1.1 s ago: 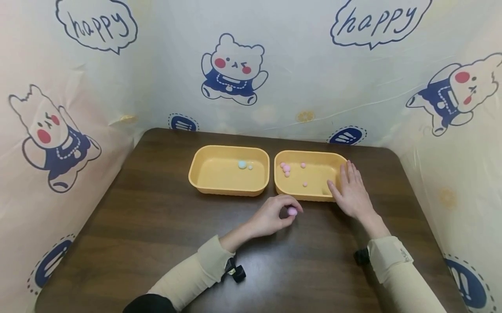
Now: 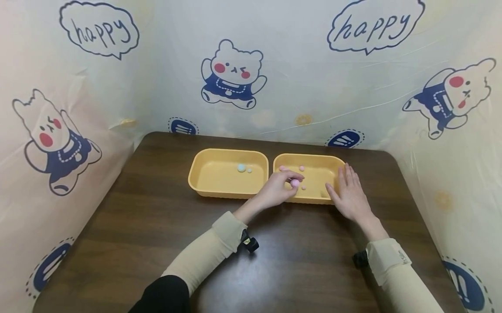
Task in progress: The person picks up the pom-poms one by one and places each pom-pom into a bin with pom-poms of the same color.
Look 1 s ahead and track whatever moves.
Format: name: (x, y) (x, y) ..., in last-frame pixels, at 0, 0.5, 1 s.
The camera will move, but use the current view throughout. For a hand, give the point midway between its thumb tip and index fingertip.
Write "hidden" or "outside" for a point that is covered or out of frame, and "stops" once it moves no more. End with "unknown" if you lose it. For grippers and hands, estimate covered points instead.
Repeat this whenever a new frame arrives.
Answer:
large pink pom-pom: (295, 183) (296, 178) (300, 173)
left hand: (293, 184) (295, 178) (298, 174)

